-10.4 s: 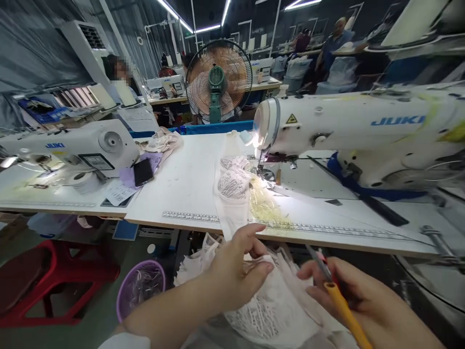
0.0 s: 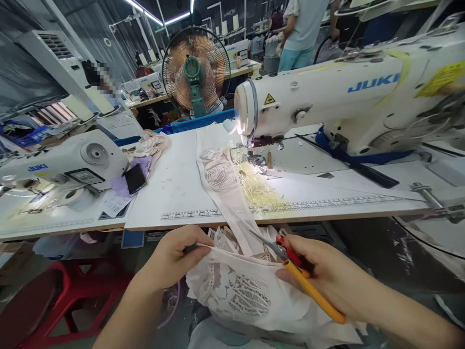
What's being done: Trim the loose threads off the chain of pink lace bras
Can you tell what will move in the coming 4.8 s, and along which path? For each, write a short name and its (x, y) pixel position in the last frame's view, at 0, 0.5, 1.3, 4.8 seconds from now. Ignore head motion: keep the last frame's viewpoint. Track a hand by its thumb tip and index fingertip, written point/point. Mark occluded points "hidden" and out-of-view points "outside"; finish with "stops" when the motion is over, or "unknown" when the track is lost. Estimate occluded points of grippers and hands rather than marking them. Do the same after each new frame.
orange and red scissors: (292, 264) (310, 267) (300, 230) outside
pink lace bra: (246, 289) (261, 291) (267, 288) (241, 331)
left hand: (207, 245)/(214, 248) (253, 253)/(246, 216) (273, 244)/(266, 253) unknown
right hand: (277, 270)/(292, 272) (289, 269)/(292, 263) (274, 231)/(282, 233) (360, 345)/outside

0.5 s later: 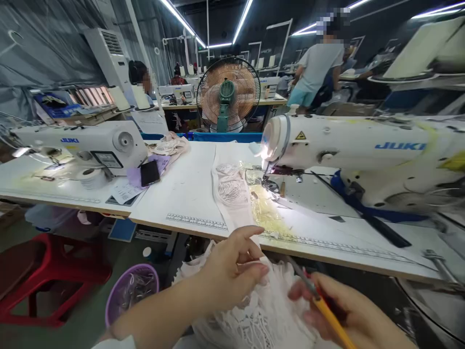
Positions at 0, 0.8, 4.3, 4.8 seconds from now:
orange and red scissors: (318, 302) (315, 261) outside outside
pink lace bra: (265, 312) (273, 311) outside (237, 339)
left hand: (265, 271)/(262, 233) (284, 268)/(275, 276) unknown
right hand: (296, 298)/(297, 294) (288, 255)/(295, 259) outside outside/(312, 341)

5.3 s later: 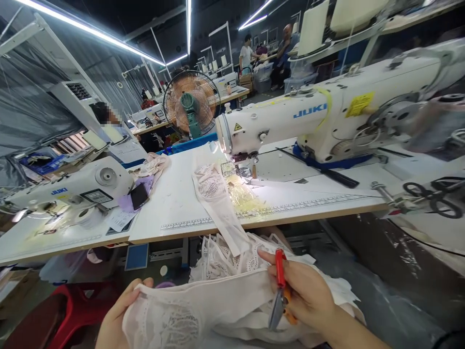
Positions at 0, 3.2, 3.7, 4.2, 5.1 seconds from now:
orange and red scissors: (280, 294) hidden hidden hidden (225, 225)
pink lace bra: (214, 192) hidden (213, 253) (197, 253) (243, 274)

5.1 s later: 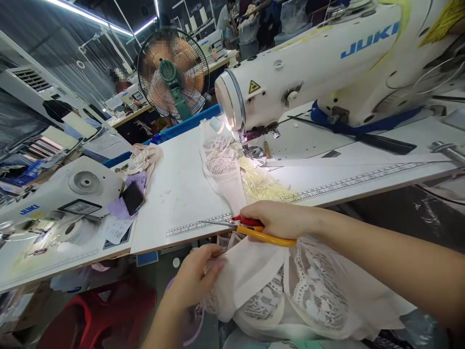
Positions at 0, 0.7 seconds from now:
orange and red scissors: (248, 229) (235, 228)
pink lace bra: (276, 281) (286, 277)
left hand: (220, 263)/(224, 257) (235, 251)/(227, 255)
right hand: (250, 240)/(258, 230) (248, 241)/(244, 237)

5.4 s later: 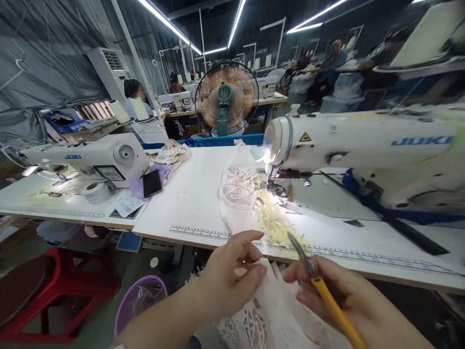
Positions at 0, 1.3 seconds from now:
left hand: (258, 268)/(263, 235) (273, 266)/(266, 273)
right hand: (292, 279)/(292, 278) (314, 318)/(322, 305)

